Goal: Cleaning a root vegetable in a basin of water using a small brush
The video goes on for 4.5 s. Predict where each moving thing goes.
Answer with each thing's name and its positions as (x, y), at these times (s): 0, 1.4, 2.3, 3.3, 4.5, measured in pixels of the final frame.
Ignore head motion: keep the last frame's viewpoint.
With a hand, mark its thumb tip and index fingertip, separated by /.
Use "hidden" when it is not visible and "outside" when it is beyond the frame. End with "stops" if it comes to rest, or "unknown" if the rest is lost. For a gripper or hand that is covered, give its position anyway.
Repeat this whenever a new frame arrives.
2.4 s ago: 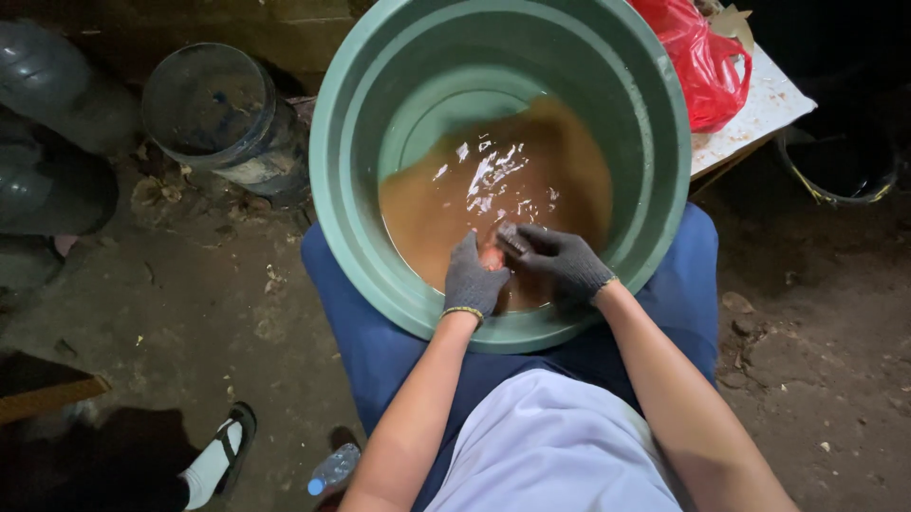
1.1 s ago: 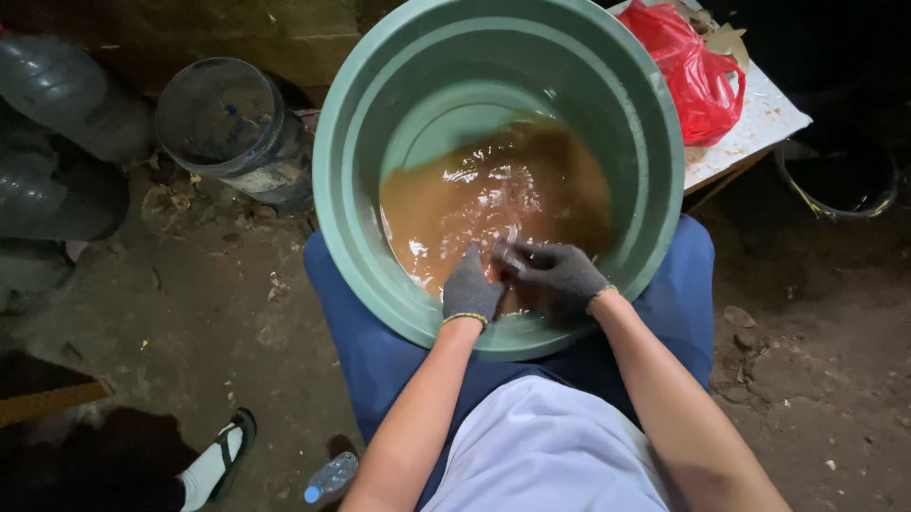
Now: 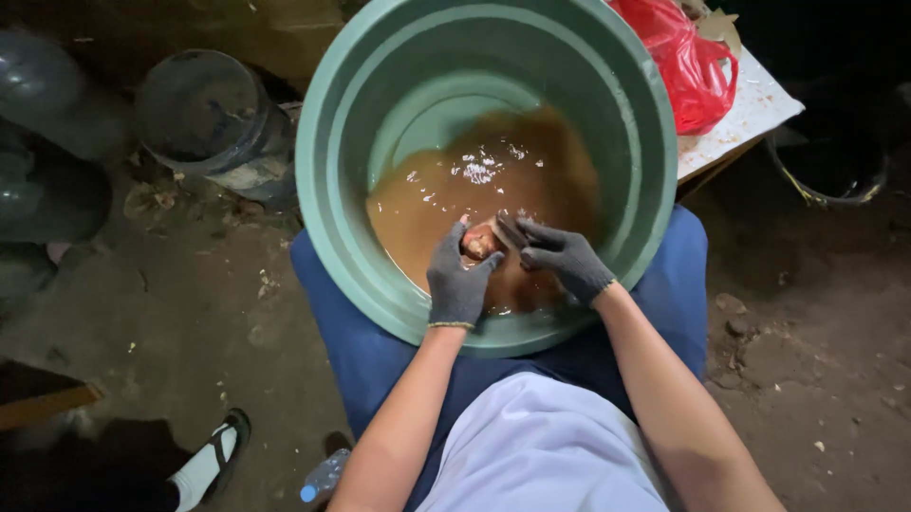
reddish-orange root vegetable: (480, 242) (490, 248) (450, 245) (488, 256) (535, 240)
small dark scrub brush: (510, 233) (514, 234) (518, 234) (522, 224) (532, 209)
left hand: (503, 255)/(463, 219) (503, 267)/(482, 231) (477, 255)/(425, 230) (521, 269)/(482, 222) (517, 273)/(493, 254)
right hand: (513, 253)/(520, 224) (510, 261)/(513, 234) (521, 248)/(527, 230) (523, 241)/(535, 215) (547, 238)/(546, 228)

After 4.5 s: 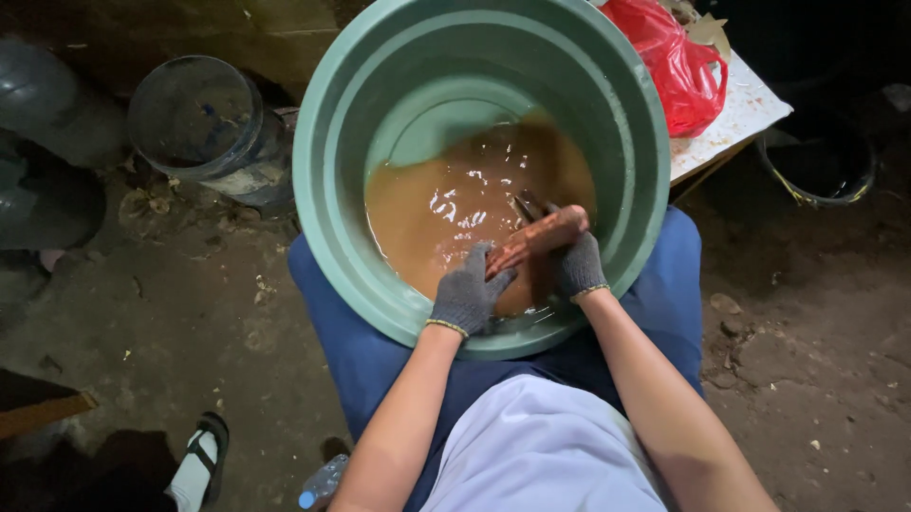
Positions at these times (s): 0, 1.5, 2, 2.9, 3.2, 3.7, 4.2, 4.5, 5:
reddish-orange root vegetable: (534, 239) (488, 249) (486, 255) (491, 245) (494, 244) (490, 251) (494, 244) stops
small dark scrub brush: (530, 209) (527, 223) (505, 242) (538, 223) (534, 220) (512, 234) (495, 254) stops
left hand: (516, 272)/(492, 253) (489, 271)/(466, 268) (497, 269)/(470, 265) (494, 267)/(468, 264) (500, 267)/(471, 272) (501, 269)/(474, 272) (498, 270)/(473, 269) stops
right hand: (544, 237)/(544, 228) (521, 238)/(535, 217) (507, 264)/(517, 234) (528, 239)/(552, 238) (527, 239)/(545, 236) (504, 258)/(516, 226) (496, 275)/(503, 234) (500, 276)/(503, 234) (497, 282)/(497, 243)

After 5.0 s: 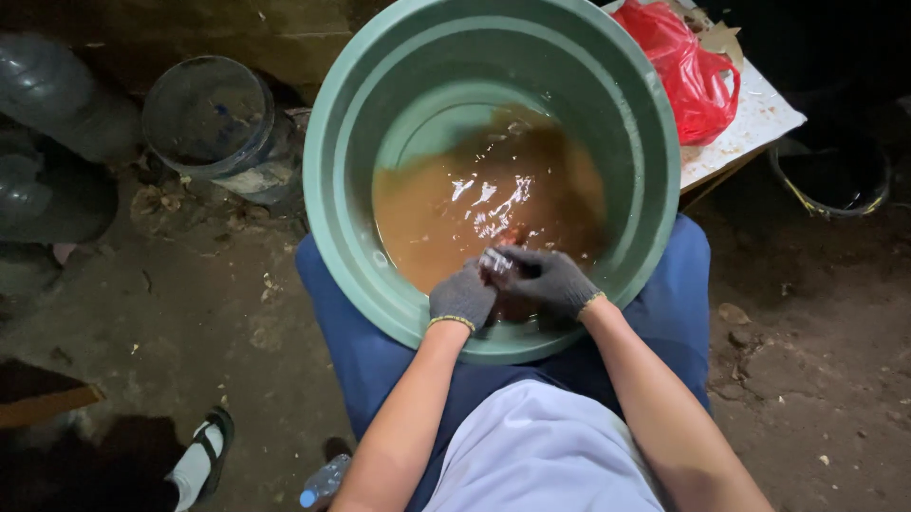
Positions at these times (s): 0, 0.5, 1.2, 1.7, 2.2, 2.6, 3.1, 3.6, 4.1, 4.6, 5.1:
reddish-orange root vegetable: (501, 250) (495, 259) (497, 251) (491, 238) (492, 228) (497, 242) (506, 253) (508, 253) (479, 237) (496, 251) (493, 265)
small dark scrub brush: (498, 263) (520, 237) (490, 267) (546, 224) (539, 226) (547, 212) (542, 218) (557, 211) (539, 222) (524, 229) (517, 237)
left hand: (496, 276)/(476, 274) (497, 284)/(478, 273) (488, 285)/(476, 283) (489, 269)/(480, 268) (481, 257)/(498, 259) (481, 264)/(506, 270) (488, 271)/(520, 280) (480, 265)/(518, 278) (460, 254)/(500, 262) (466, 258)/(512, 276) (466, 263)/(503, 281)
right hand: (501, 288)/(501, 249) (511, 263)/(523, 230) (491, 288)/(495, 246) (536, 240)/(561, 231) (532, 244)/(554, 232) (541, 231)/(558, 217) (533, 235)/(555, 208) (546, 226)/(564, 217) (533, 238)/(550, 225) (517, 253)/(532, 225) (511, 261)/(523, 233)

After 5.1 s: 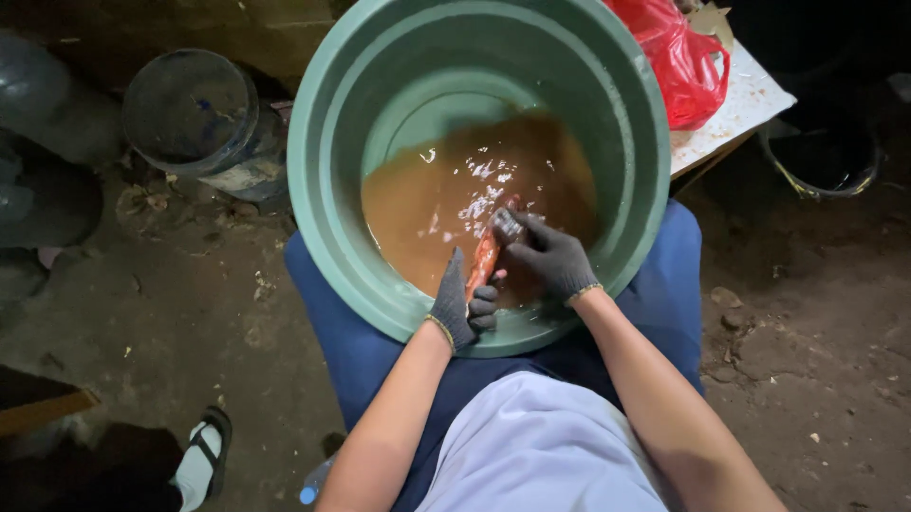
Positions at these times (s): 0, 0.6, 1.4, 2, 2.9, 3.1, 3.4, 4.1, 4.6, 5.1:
reddish-orange root vegetable: (485, 256) (501, 243) (494, 259) (496, 247) (493, 252) (489, 256) (497, 247) (500, 254) (503, 246) (473, 237)
small dark scrub brush: (508, 228) (497, 267) (524, 216) (540, 205) (521, 220) (513, 229) (512, 240) (524, 219) (546, 212) (545, 233)
left hand: (458, 254)/(495, 272) (463, 244)/(501, 272) (459, 254)/(502, 279) (454, 250)/(506, 269) (465, 253)/(492, 293) (461, 252)/(487, 291) (470, 253)/(493, 294) (474, 255)/(486, 265) (468, 253)/(495, 286) (427, 243)/(477, 261)
right hand: (503, 251)/(514, 223) (506, 277)/(504, 247) (521, 233)/(533, 209) (538, 218)/(549, 197) (519, 241)/(529, 215) (510, 253)/(519, 222) (511, 259)/(518, 229) (520, 242)/(530, 217) (541, 217)/(549, 204) (528, 253)/(523, 224)

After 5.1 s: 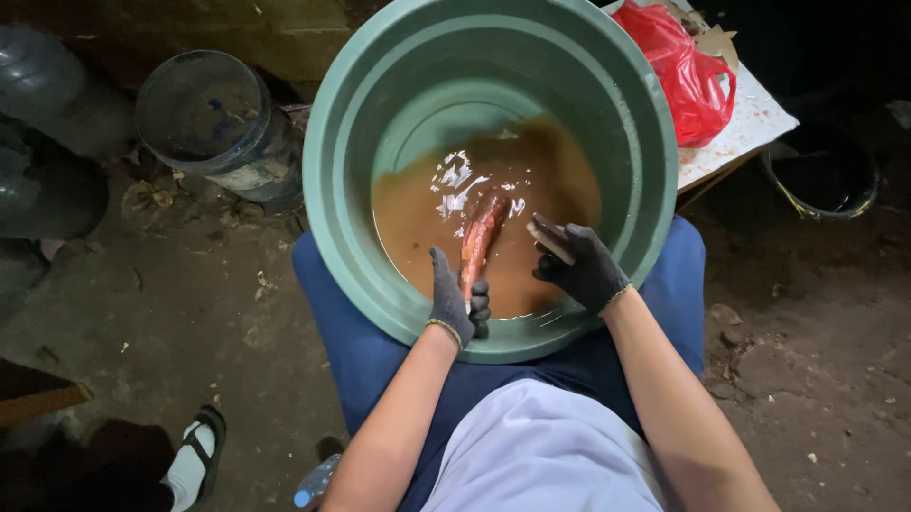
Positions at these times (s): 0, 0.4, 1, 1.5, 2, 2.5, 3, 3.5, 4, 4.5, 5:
reddish-orange root vegetable: (478, 243) (470, 253) (470, 255) (478, 252) (489, 247) (491, 247) (504, 252) (507, 252) (523, 245) (523, 243) (514, 246)
small dark scrub brush: (549, 242) (526, 236) (526, 250) (492, 283) (503, 263) (504, 263) (503, 289) (512, 260) (519, 260) (522, 256) (527, 260)
left hand: (433, 248)/(481, 267) (461, 256)/(477, 267) (465, 264)/(477, 268) (457, 239)/(492, 236) (445, 237)/(482, 232) (491, 274)/(483, 250) (485, 262)/(485, 248) (472, 256)/(480, 242) (500, 262)/(503, 240) (513, 261)/(518, 246) (524, 277)/(519, 265)
right hand: (532, 260)/(528, 232) (516, 253)/(533, 235) (518, 263)/(532, 237) (489, 304)/(493, 267) (489, 292)/(502, 258) (503, 267)/(509, 245) (503, 309)/(506, 270) (504, 273)/(518, 247) (509, 273)/(527, 244) (520, 267)/(534, 241) (525, 262)/(525, 238)

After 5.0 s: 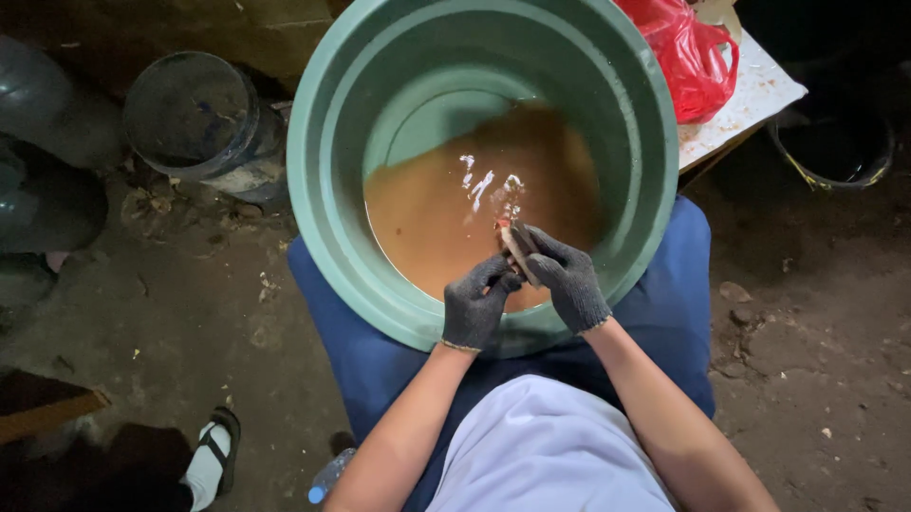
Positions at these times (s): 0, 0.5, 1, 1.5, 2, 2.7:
left hand: (518, 270)/(512, 259) (524, 270)/(512, 261) (527, 263)/(518, 241) (529, 270)/(521, 257) (521, 266)/(509, 242) (507, 259)/(493, 223)
right hand: (518, 255)/(518, 229) (513, 263)/(522, 232) (521, 249)/(523, 224) (516, 277)/(519, 241) (518, 277)/(521, 243) (517, 248)/(528, 225)

